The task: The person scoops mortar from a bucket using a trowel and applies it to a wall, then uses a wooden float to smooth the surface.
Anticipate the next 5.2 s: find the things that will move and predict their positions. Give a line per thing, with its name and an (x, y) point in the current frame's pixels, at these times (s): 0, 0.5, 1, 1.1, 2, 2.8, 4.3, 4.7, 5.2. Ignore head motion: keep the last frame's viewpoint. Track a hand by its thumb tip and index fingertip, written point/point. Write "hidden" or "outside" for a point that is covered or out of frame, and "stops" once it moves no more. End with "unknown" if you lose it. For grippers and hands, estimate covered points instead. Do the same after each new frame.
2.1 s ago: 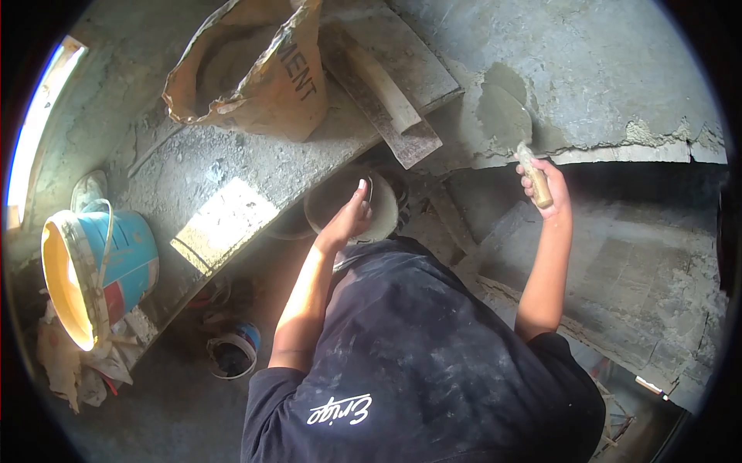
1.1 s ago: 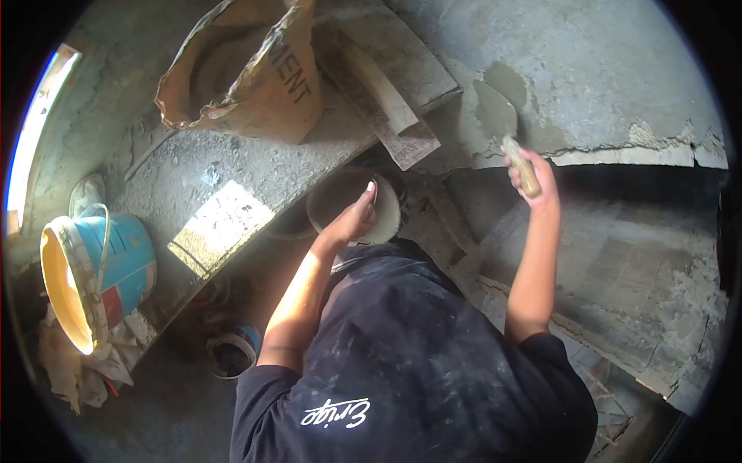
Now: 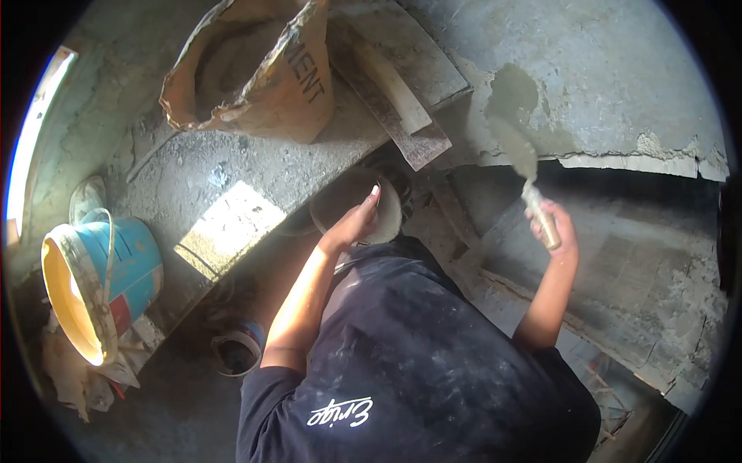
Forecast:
pointed metal trowel with wooden handle: (527, 177) (388, 228) (363, 242) (358, 242) (373, 230) (391, 223) (382, 230) (387, 230) (376, 238)
long wooden float: (388, 95) (388, 95) (384, 84) (387, 83) (561, 166) (490, 153) (488, 205) (533, 144) (498, 171)
mortar bucket with wire handle: (355, 208) (360, 208) (333, 227) (329, 229) (347, 213) (363, 208) (354, 212) (359, 212) (339, 222)
left hand: (375, 190)/(365, 225) (369, 192)/(364, 227) (336, 214)/(342, 246) (326, 217)/(335, 247) (354, 206)/(350, 234) (369, 197)/(364, 227) (370, 201)/(362, 231) (380, 200)/(368, 229) (366, 207)/(359, 235)
right hand: (545, 207)/(530, 202) (427, 216)/(419, 216) (367, 84)/(383, 73) (372, 85)/(388, 78) (531, 199)/(554, 200) (482, 180)/(502, 173) (483, 228)/(499, 219) (521, 177)/(543, 174) (492, 206)/(512, 198)

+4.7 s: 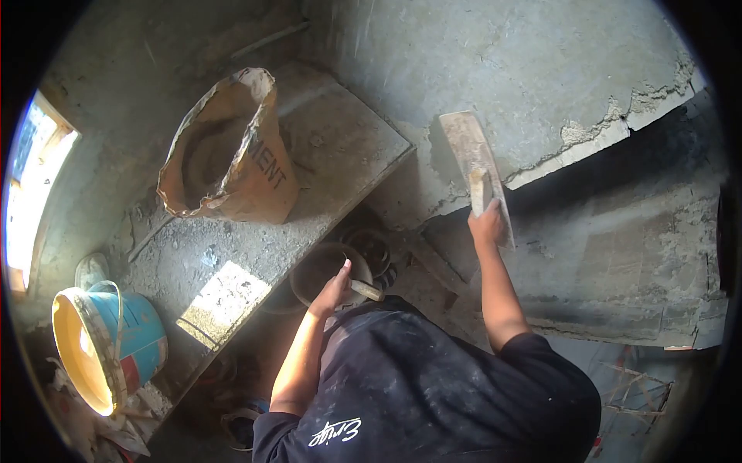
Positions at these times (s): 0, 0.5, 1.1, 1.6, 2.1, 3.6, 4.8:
pointed metal trowel with wooden handle: (358, 287) (351, 296) (347, 299) (350, 291) (362, 288) (364, 281) (363, 287)
long wooden float: (479, 179) (453, 214) (460, 197) (447, 214) (465, 224) (459, 192) (457, 203)
mortar bucket with wire handle: (332, 275) (317, 287) (317, 287) (319, 281) (333, 273) stops
left hand: (347, 262)/(342, 289) (337, 270)/(336, 296) (334, 276)/(332, 303) (339, 266)/(335, 291) (355, 260)/(346, 285) stops
right hand: (475, 212)/(494, 203) (455, 246)/(471, 234) (457, 225)/(476, 215) (458, 246)/(458, 234) (454, 263)/(463, 249) (454, 220)/(472, 214) (451, 230)/(470, 224)

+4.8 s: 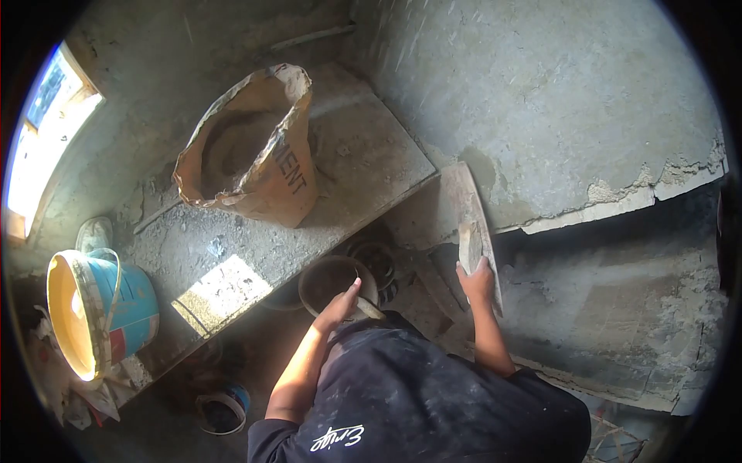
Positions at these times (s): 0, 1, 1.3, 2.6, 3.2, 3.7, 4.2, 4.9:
pointed metal trowel with wooden handle: (364, 306) (366, 304) (370, 309) (414, 314) (409, 307) (404, 310) (392, 303) (378, 309)
long wooden float: (472, 237) (446, 322) (443, 323) (487, 309) (532, 285) (507, 279) (471, 271) (514, 215)
mortar bucket with wire handle: (339, 288) (341, 289) (344, 289) (392, 305) (387, 303) (382, 310) (371, 313) (359, 322)
left hand: (357, 280)/(348, 303) (361, 280)/(348, 304) (365, 286)/(351, 308) (412, 310)/(397, 323) (393, 293)/(389, 307) (386, 306)/(387, 322) (371, 311)/(376, 325) (366, 323)/(369, 338)
right hand: (461, 263)/(480, 261) (438, 346)/(446, 340) (434, 342)/(439, 337) (490, 307)/(498, 305) (511, 305)/(524, 304) (473, 337)/(479, 324) (473, 307)/(485, 287) (499, 254)/(515, 248)

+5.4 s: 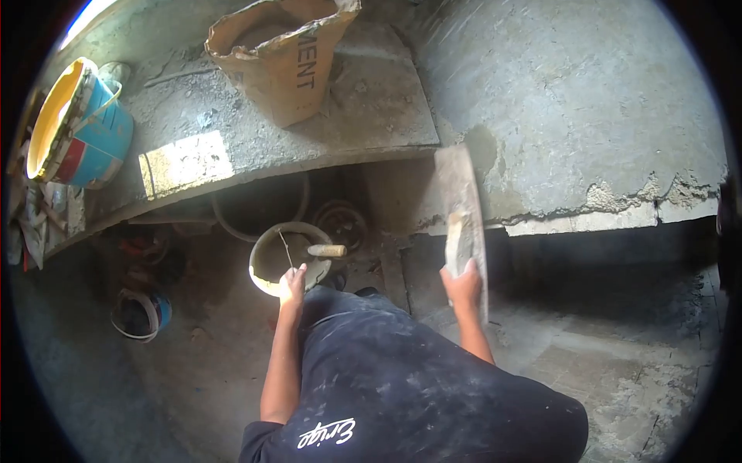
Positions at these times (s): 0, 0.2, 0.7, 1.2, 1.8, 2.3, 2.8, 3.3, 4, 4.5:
pointed metal trowel with wooden handle: (317, 250) (321, 245) (333, 257) (340, 257) (345, 245) (343, 248) (340, 242) (337, 251) (335, 253) (345, 259)
long wooden float: (463, 230) (503, 217) (456, 246) (431, 283) (531, 213) (478, 222) (505, 196) (449, 244) (451, 246) (452, 256)
mortar bucket with wire handle: (292, 259) (296, 255) (308, 252) (316, 249) (321, 244) (318, 244) (314, 242) (311, 248) (311, 247) (320, 250)
left hand: (302, 265)/(300, 281) (308, 260)/(302, 274) (326, 263)/(319, 278) (325, 254)/(319, 268) (323, 244)/(317, 258) (324, 247)/(317, 261) (321, 244)/(314, 258) (312, 248)/(308, 268) (321, 251)/(314, 270) (333, 255)/(325, 273)
right hand: (447, 267)/(467, 264) (473, 252)/(491, 254) (441, 283)/(462, 278) (417, 301)/(436, 295) (488, 266)/(513, 258) (453, 255)/(476, 252) (475, 244)/(496, 245) (431, 267)/(451, 266) (433, 272)/(453, 272) (436, 277)/(457, 274)

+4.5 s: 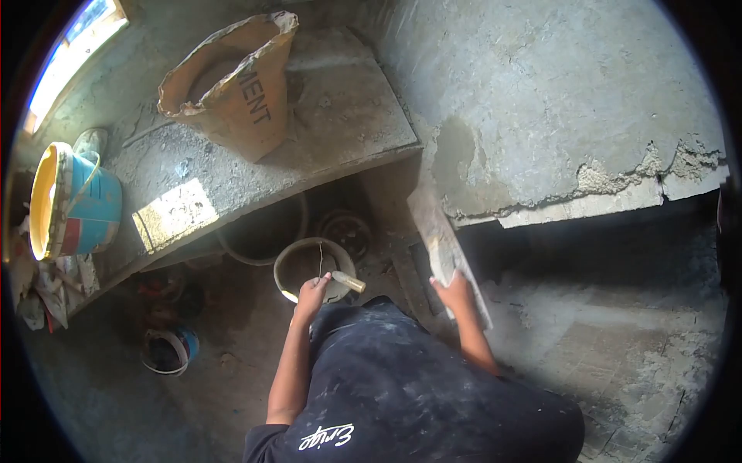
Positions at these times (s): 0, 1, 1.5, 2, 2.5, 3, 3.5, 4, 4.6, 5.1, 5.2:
pointed metal trowel with wooden handle: (340, 277) (340, 283) (330, 272) (333, 274) (300, 253) (283, 254) (278, 256) (274, 268) (311, 286) (330, 344) (332, 361)
long wooden float: (448, 257) (449, 228) (474, 202) (445, 258) (419, 302) (401, 285) (378, 218) (324, 144) stops
mortar bucket with wire handle: (314, 272) (316, 275) (305, 273) (305, 266) (273, 237) (257, 241) (250, 246) (250, 252) (274, 281) (329, 362) (323, 367)
left hand: (328, 275)/(323, 293) (332, 280)/(328, 297) (324, 275)/(319, 293) (322, 261)/(319, 279) (297, 240)/(286, 256) (271, 235)/(255, 249) (266, 236)/(250, 251) (270, 246)/(264, 265) (285, 268)/(276, 290) (330, 389)/(321, 392) (347, 401)/(335, 399)
right hand: (434, 280)/(458, 272) (432, 259)/(455, 251) (447, 242)/(469, 241) (411, 346)/(420, 339) (396, 327)/(410, 325) (390, 298)/(405, 291) (374, 255)/(408, 229) (345, 183)/(365, 169) (333, 317)/(345, 301) (345, 362)/(344, 349) (350, 375)/(345, 362)

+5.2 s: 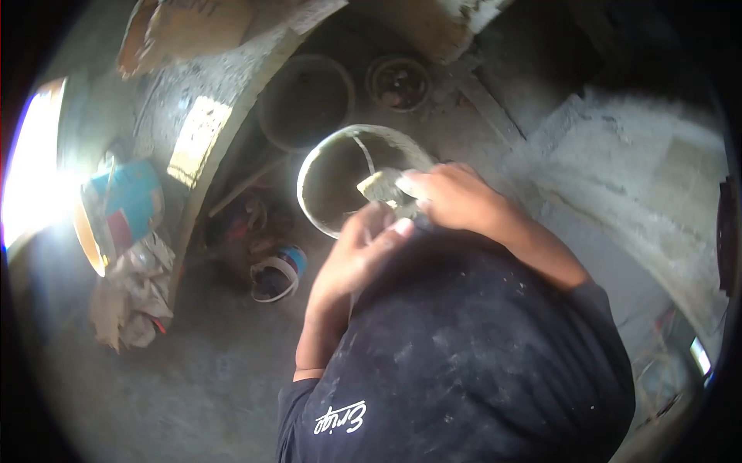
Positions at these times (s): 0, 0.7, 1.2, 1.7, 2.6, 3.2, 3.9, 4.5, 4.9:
pointed metal trowel with wooden handle: (397, 188) (401, 210) (437, 201) (475, 170) (441, 117) outside outside outside outside
mortar bucket with wire handle: (365, 183) (375, 213) (396, 200) (393, 187) (314, 119) (266, 61) (266, 43) (259, 47) (256, 52)
left hand: (409, 224)/(401, 230) (494, 281)/(443, 282) (503, 256)/(455, 264) (462, 227)/(427, 244) (312, 96)/(331, 132) (276, 52)/(272, 80) (274, 39)/(272, 64) stops
right hand: (425, 199)/(414, 183) (432, 214)/(418, 195) (490, 189)/(461, 187) (533, 205)/(500, 180) (464, 140)/(472, 125) (441, 16)/(456, 12) outside outside outside

